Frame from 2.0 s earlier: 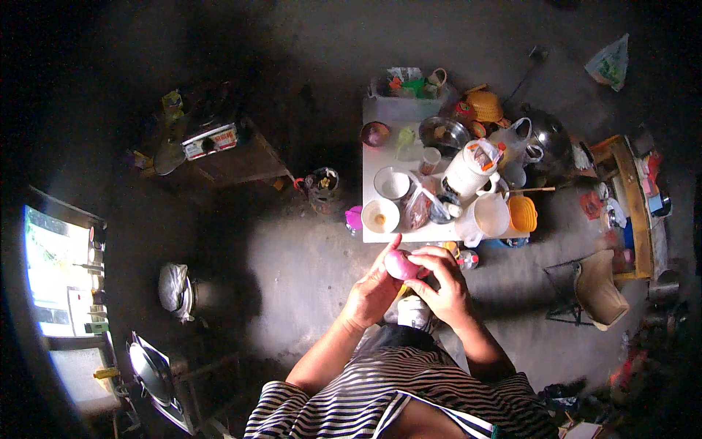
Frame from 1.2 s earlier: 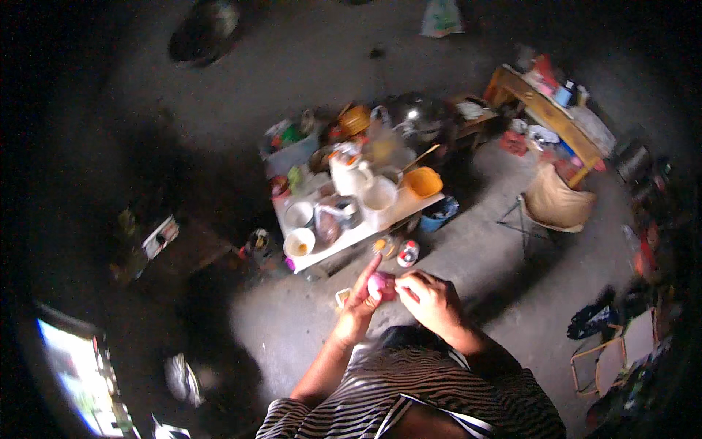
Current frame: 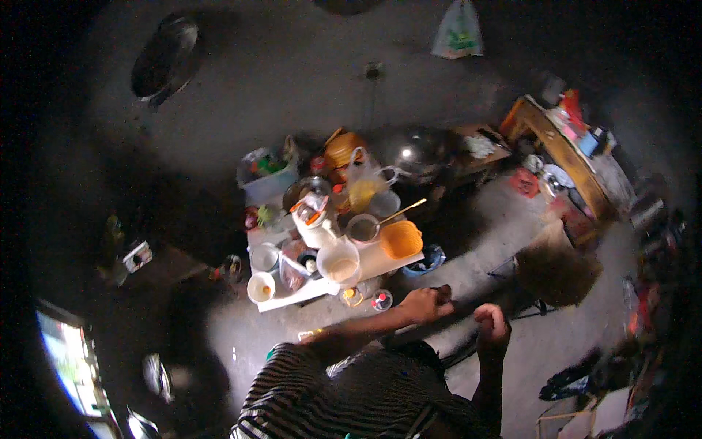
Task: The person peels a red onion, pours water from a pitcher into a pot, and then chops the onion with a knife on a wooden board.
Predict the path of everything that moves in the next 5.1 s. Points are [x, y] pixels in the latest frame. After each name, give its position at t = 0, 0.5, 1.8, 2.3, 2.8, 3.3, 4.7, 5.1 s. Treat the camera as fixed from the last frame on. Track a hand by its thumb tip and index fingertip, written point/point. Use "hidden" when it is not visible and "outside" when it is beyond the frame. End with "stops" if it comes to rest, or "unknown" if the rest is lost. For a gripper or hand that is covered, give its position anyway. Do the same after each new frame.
peeled red onion: [442, 296] hidden hidden hidden hidden hidden [496, 177] [492, 173]
left hand: [453, 309]/[449, 299] [469, 299]/[465, 288] [458, 264]/[455, 266] [464, 240]/[463, 245] [470, 187]/[473, 195] [467, 203]/[468, 204] [491, 174]/[491, 178] [486, 170]/[483, 175]
right hand: [484, 313]/[479, 310] [470, 310]/[415, 308] [538, 254]/[535, 247] [555, 268]/[553, 260] [552, 187]/[549, 184] [528, 158]/[526, 155] [502, 150]/[501, 146] [498, 159]/[500, 160]

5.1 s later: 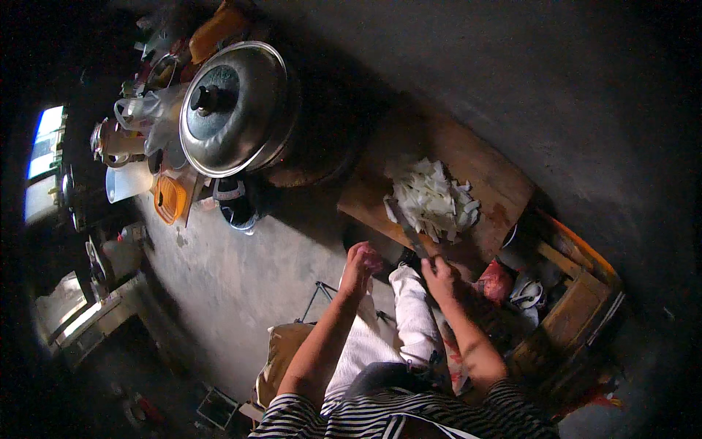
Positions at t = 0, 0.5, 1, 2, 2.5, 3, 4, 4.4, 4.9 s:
peeled red onion: [371, 261] [382, 225] [392, 224] [391, 224] [392, 221] stops
dark cleaver knife: [407, 228] [425, 210] [413, 224] [413, 228] [414, 232] [413, 228] [416, 228] [418, 227] [408, 224]
left hand: [364, 249]/[366, 243] [383, 224]/[380, 218] [393, 221]/[385, 217] [388, 223]/[386, 217] [395, 224]/[385, 217] [400, 224]/[390, 219] [403, 220]/[394, 216] [401, 218]/[390, 214] [397, 217]/[388, 210]
right hand: [424, 260]/[431, 265] [433, 236]/[441, 240] [424, 242]/[433, 247] [421, 248]/[431, 249] [424, 249]/[435, 255] [425, 249]/[435, 251] [431, 251]/[440, 252] [430, 248]/[437, 251] [425, 247]/[434, 252]

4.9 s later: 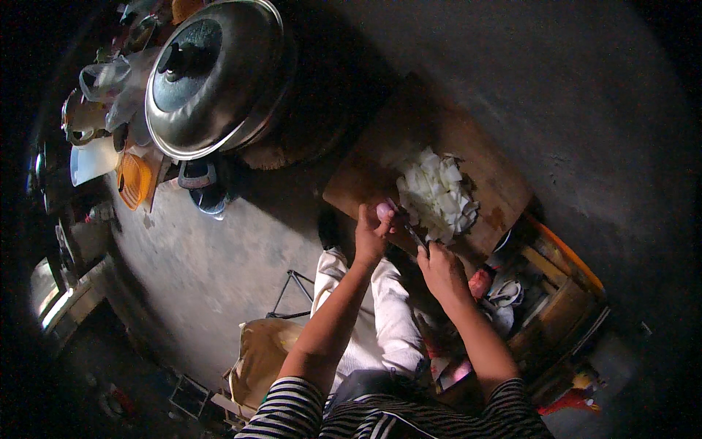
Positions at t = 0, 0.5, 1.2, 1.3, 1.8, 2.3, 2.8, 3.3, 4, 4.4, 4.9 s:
peeled red onion: [385, 212] [387, 210] [368, 223] [373, 216] [382, 226] [367, 263] [288, 241] [263, 235] [337, 261] [275, 270] [180, 275]
dark cleaver knife: [406, 224] [401, 209] [395, 229] [407, 235] [421, 217] [364, 230] [360, 225] [362, 226] [324, 284] [267, 309] [203, 281]
left hand: [389, 213]/[380, 204] [391, 210]/[383, 204] [373, 215]/[369, 213] [380, 207]/[375, 202] [372, 214]/[385, 210] [370, 250]/[380, 241] [275, 229]/[287, 220] [247, 228]/[262, 217] [342, 281]/[343, 246] [284, 283]/[278, 256] [186, 290]/[189, 269]
right hand: [421, 250]/[429, 255] [405, 226]/[413, 230] [416, 257]/[425, 254] [434, 253]/[440, 255] [439, 259]/[449, 258] [401, 270]/[411, 274] [382, 269]/[390, 280] [380, 270]/[391, 273] [381, 299]/[389, 296] [327, 292]/[333, 294] [235, 261]/[236, 264]

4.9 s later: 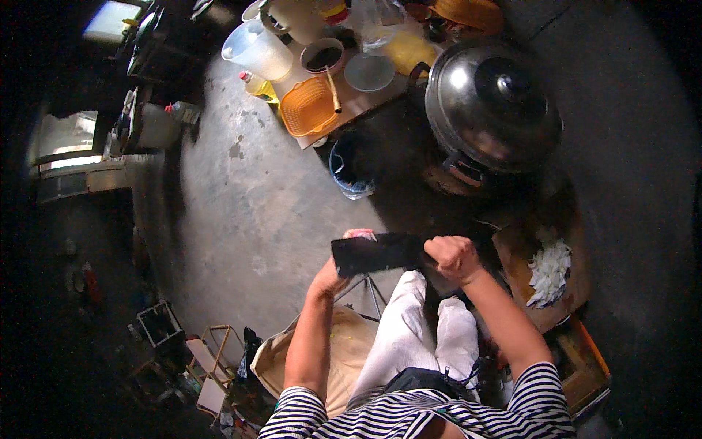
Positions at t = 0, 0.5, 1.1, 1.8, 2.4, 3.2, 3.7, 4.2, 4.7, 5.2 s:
peeled red onion: [362, 236] [348, 215] [345, 232] hidden hidden hidden [506, 275] [506, 269] [503, 266] [496, 265]
dark cleaver knife: [378, 254] [346, 233] [399, 235] [528, 302] [533, 303] [517, 285] [522, 275] [518, 289] [515, 279] [499, 252]
left hand: [369, 255]/[371, 235] [349, 231]/[350, 216] [333, 213]/[346, 215] [518, 270]/[517, 254] [470, 232]/[465, 231] [352, 174]/[363, 177] [509, 276]/[505, 272] [512, 268]/[504, 266] [508, 259]/[501, 261] [502, 257]/[493, 249]
right hand: [433, 253]/[436, 256] [403, 231]/[405, 235] [440, 261]/[446, 257] [516, 328]/[513, 331] [520, 331]/[519, 329] [516, 309]/[516, 315] [520, 302]/[518, 307] [523, 313]/[522, 315] [519, 300]/[518, 305] [504, 284]/[507, 284]

